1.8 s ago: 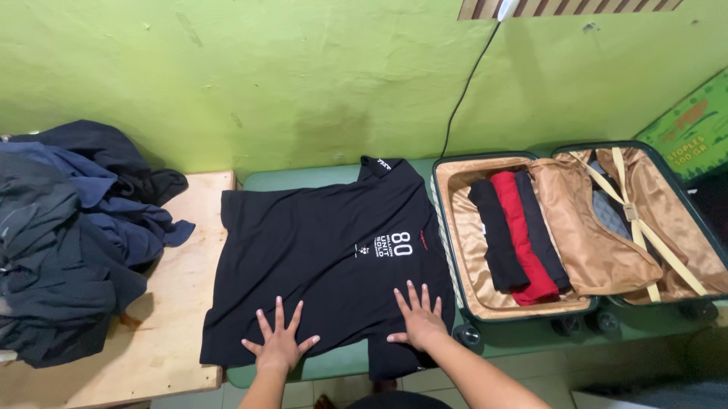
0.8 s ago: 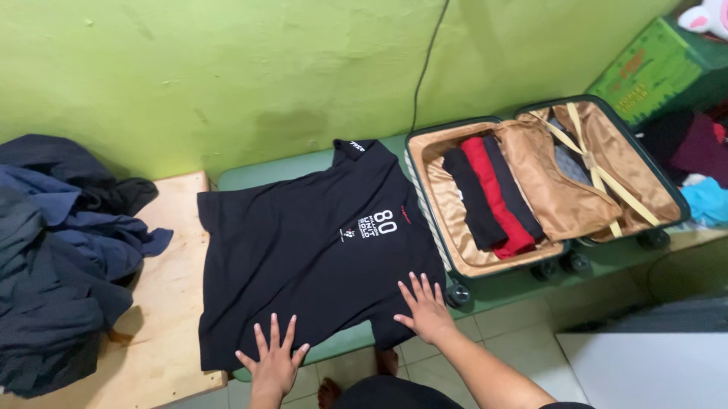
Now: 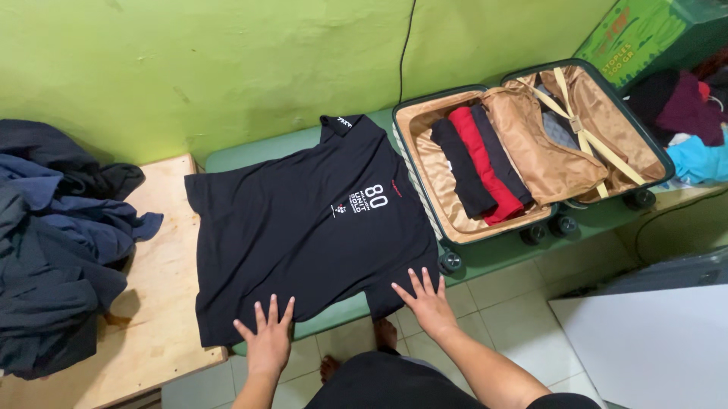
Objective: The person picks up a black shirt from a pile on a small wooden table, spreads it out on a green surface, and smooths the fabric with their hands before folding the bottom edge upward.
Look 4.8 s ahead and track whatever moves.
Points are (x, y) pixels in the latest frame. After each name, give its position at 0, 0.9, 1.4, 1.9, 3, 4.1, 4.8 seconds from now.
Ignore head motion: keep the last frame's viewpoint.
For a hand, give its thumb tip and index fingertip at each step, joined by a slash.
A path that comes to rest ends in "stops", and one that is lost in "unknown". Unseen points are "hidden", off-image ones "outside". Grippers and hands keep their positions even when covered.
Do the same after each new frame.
left hand: (279, 330)/(289, 300) (354, 330)/(375, 320) (355, 332)/(367, 321) (353, 316)/(377, 303) (358, 297)/(368, 280) (365, 260)/(367, 239) (360, 238)/(360, 215)
right hand: (424, 304)/(394, 284) (424, 310)/(415, 288) (415, 318)/(415, 295) (420, 299)/(417, 281) (436, 284)/(426, 270) (425, 240)/(422, 228) (416, 215)/(415, 222)

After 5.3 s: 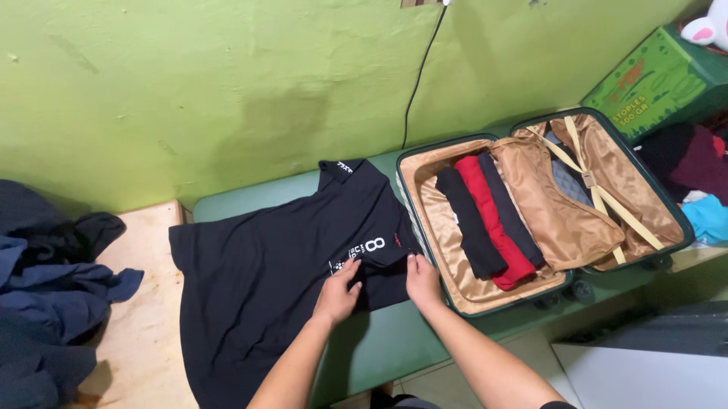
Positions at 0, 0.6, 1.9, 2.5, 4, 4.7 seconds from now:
left hand: (359, 285)/(359, 260) (359, 274)/(357, 249) (348, 313)/(353, 286) (317, 337)/(335, 306) (307, 358)/(320, 327) (311, 374)/(327, 341)
right hand: (410, 255)/(413, 268) (404, 244)/(404, 256) (374, 296)/(368, 272) (373, 314)/(364, 288) (374, 325)/(365, 298) (381, 338)/(372, 310)

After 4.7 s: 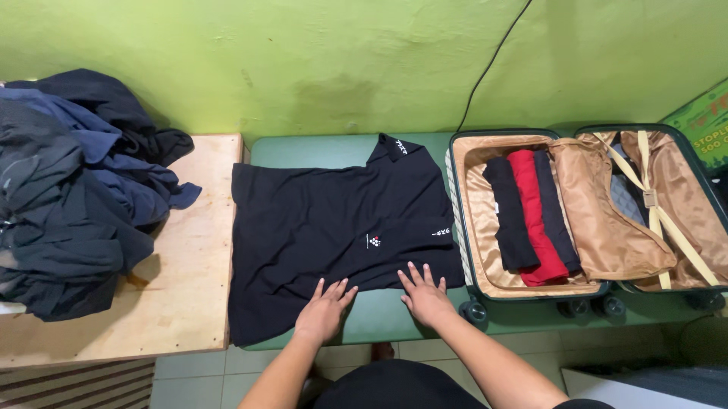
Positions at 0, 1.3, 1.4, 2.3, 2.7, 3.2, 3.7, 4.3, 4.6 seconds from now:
left hand: (335, 309)/(354, 286) (321, 324)/(328, 301) (319, 324)/(326, 301) (260, 342)/(272, 325) (241, 348)/(250, 340) (223, 341)/(232, 332) (226, 320)/(223, 311) (221, 296)/(220, 290) (216, 283)/(217, 278)
right hand: (403, 298)/(400, 272) (373, 301)/(374, 275) (366, 308)/(356, 286) (333, 309)/(322, 284) (335, 302)/(324, 285) (341, 283)/(332, 271) (353, 278)/(354, 274) (357, 276)/(357, 269) (361, 275)/(366, 270)

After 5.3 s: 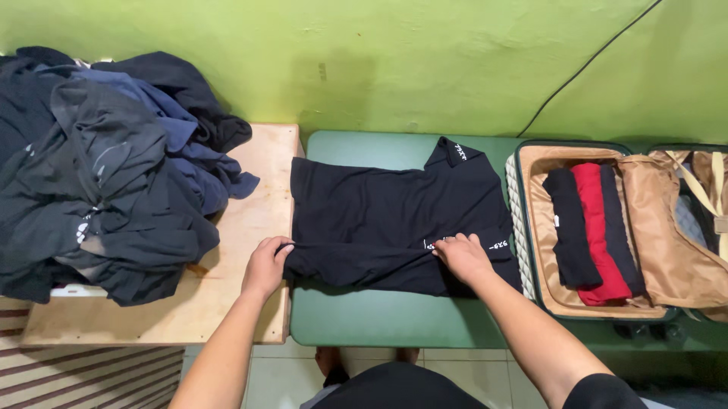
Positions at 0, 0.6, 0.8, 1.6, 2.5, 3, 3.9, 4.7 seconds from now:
left hand: (289, 246)/(289, 243) (293, 226)/(296, 221) (298, 226)/(301, 217) (307, 278)/(310, 260) (299, 272)/(305, 266) (294, 274)/(299, 269) (290, 312)/(300, 292) (297, 287)/(285, 279)
right hand: (435, 252)/(439, 251) (434, 237)/(442, 236) (433, 235)/(442, 236) (420, 283)/(420, 263) (395, 284)/(379, 267) (399, 285)/(380, 267) (404, 304)/(386, 285) (399, 300)/(385, 281)

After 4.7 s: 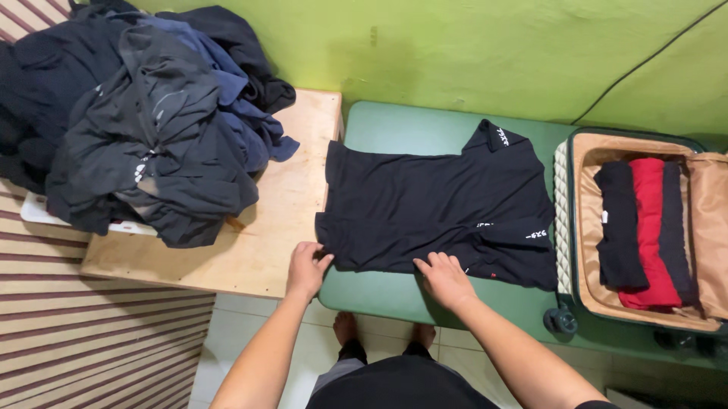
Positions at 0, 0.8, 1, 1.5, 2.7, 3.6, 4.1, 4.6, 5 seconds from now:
left hand: (330, 256)/(320, 246) (330, 245)/(321, 245) (320, 246)/(316, 244) (309, 244)/(306, 242) (324, 211)/(318, 206) (324, 196)/(321, 197) (329, 194)/(325, 193) (313, 182)/(310, 180) (357, 228)/(353, 206)
right hand: (429, 281)/(417, 261) (426, 278)/(412, 256) (433, 277)/(414, 254) (434, 282)/(419, 258) (432, 292)/(422, 264) (433, 293)/(422, 263) (431, 291)/(420, 262) (434, 292)/(424, 261) (439, 294)/(428, 262)

